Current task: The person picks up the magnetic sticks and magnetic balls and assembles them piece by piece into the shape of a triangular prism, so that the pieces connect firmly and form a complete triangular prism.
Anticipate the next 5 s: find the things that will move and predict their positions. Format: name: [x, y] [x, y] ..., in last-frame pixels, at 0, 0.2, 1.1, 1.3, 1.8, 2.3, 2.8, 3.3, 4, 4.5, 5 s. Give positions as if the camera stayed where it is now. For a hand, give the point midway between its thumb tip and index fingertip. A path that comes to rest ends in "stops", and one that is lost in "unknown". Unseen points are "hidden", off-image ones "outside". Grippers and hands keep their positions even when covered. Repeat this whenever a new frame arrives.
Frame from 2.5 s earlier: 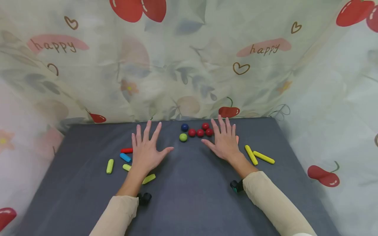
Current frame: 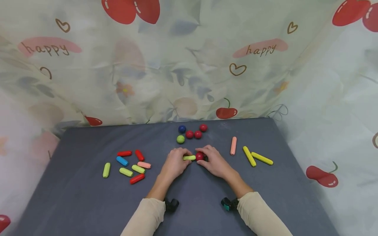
green magnetic ball: [181, 139] [181, 139] [177, 147] [177, 156] stops
short red magnetic stick: [139, 155] [139, 155] [139, 155] [139, 155] [139, 155] [139, 155] [139, 154] [149, 151] [179, 147] [182, 148] [183, 149]
left hand: [192, 157] [190, 152] [179, 146] [180, 155] [182, 157] [163, 150] [141, 152] [153, 148] [181, 142] [184, 146] [181, 155]

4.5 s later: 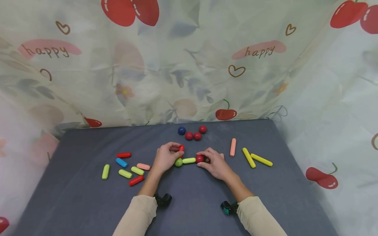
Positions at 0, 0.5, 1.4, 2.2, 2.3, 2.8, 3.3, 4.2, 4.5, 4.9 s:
short light green magnetic stick: [189, 161] [189, 161] [189, 161] [190, 164] [190, 164] [185, 159] [183, 153] stops
red magnetic ball: [200, 159] [199, 158] [201, 160] [202, 168] [201, 168] [186, 170] [179, 163] stops
green magnetic ball: [178, 162] [178, 160] [179, 160] [180, 160] [180, 160] [184, 150] [185, 144] stops
short red magnetic stick: [181, 149] [182, 151] [182, 151] [188, 152] [188, 152] [195, 153] stops
red magnetic ball: [197, 136] [197, 136] [201, 142] [194, 144] [195, 145] [205, 155] stops
short red magnetic stick: [124, 155] [124, 155] [124, 155] [124, 155] [124, 155] [124, 155] [124, 155] [125, 155] [136, 143] [177, 146]
left hand: [183, 148] [180, 157] [182, 158] [184, 158] [184, 157] [186, 166] [179, 160] [129, 150] [141, 143] [179, 147]
right hand: [196, 158] [197, 154] [200, 141] [194, 143] [195, 143] [202, 153] stops

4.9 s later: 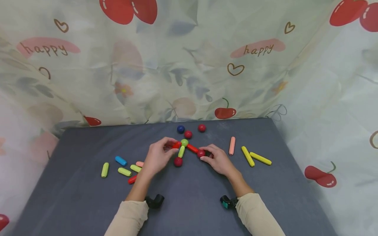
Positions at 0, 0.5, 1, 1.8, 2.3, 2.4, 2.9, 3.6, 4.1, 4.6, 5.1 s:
red magnetic ball: [201, 154] [201, 153] [199, 157] [198, 159] stops
short red magnetic stick: [176, 145] [187, 158] [188, 160] stops
short pink magnetic stick: [140, 164] [140, 164] [140, 164] [142, 164] [143, 165] [144, 164] [152, 149] [176, 157] stops
left hand: [178, 145] [190, 157] [187, 158] [151, 152] [146, 158] [148, 159] [156, 146] [177, 156] [179, 160] stops
right hand: [199, 152] [199, 152] [197, 156] [196, 158] [196, 158] [196, 158] [196, 158] [196, 158] [196, 159] [192, 139] [188, 133]

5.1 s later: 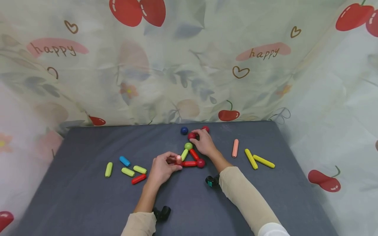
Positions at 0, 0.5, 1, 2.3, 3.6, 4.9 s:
short light green magnetic stick: [184, 155] [184, 155] [184, 155] [192, 155] [200, 153] [200, 153]
red magnetic ball: [180, 165] [180, 165] [180, 165] [181, 155] [193, 147] [193, 147]
green magnetic ball: [188, 146] [188, 146] [188, 146] [202, 155] [204, 161] [204, 161]
short red magnetic stick: [194, 155] [194, 155] hidden [197, 164] stops
red magnetic ball: [201, 163] [201, 163] hidden [190, 173] [187, 165] [187, 165]
short red magnetic stick: [190, 164] [190, 164] [190, 164] [186, 164] [191, 154] [191, 154]
short pink magnetic stick: [179, 159] [178, 160] [179, 160] [183, 151] [195, 143] [195, 143]
red magnetic ball: [192, 136] [193, 136] [183, 149] [185, 144] [198, 137] [198, 137]
short blue magnetic stick: [125, 161] [125, 161] [125, 161] [125, 161] [125, 161] [185, 161]
left hand: [181, 161] [181, 160] [181, 160] [180, 157] [127, 156] [187, 161]
right hand: [191, 135] [193, 136] [183, 148] [200, 154] [200, 160] [201, 160]

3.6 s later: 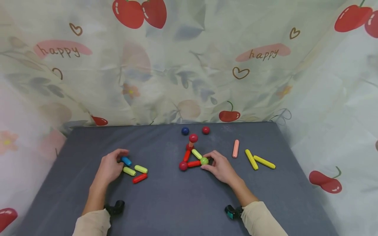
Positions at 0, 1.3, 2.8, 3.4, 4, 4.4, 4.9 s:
green magnetic ball: [204, 161] [204, 161] [210, 160] [210, 160] [210, 159] [209, 160] [207, 152]
short red magnetic stick: [194, 164] [194, 164] [194, 164] [194, 164] [194, 164] [194, 164] [205, 159]
red magnetic ball: [183, 166] [183, 166] [183, 166] [183, 166] [183, 166] [183, 166] [196, 170]
short blue magnetic stick: [126, 161] [186, 161] [190, 160] [190, 160] [190, 160] [193, 162] [197, 166]
dark blue magnetic ball: [185, 131] [185, 131] [185, 131] [182, 130] [188, 152] [190, 154] [199, 159]
left hand: [128, 155] [188, 161] [186, 130] [184, 129] [190, 151] [192, 151] [188, 145]
right hand: [201, 161] [201, 160] [207, 159] [207, 159] [206, 159] [206, 158] [206, 155]

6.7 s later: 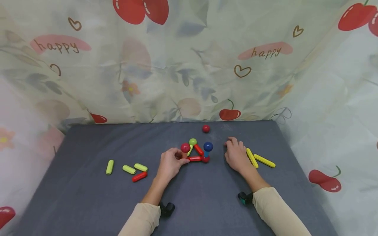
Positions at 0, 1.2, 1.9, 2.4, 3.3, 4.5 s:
long pink magnetic stick: hidden [196, 138] [193, 149] [196, 153] stops
short light green magnetic stick: [129, 169] [129, 169] [129, 169] [129, 169] hidden [150, 145]
left hand: [187, 156] [187, 156] [187, 156] [187, 157] [153, 154] [154, 144]
right hand: [224, 147] [194, 141] [193, 149] [199, 148] [201, 156] [201, 156]

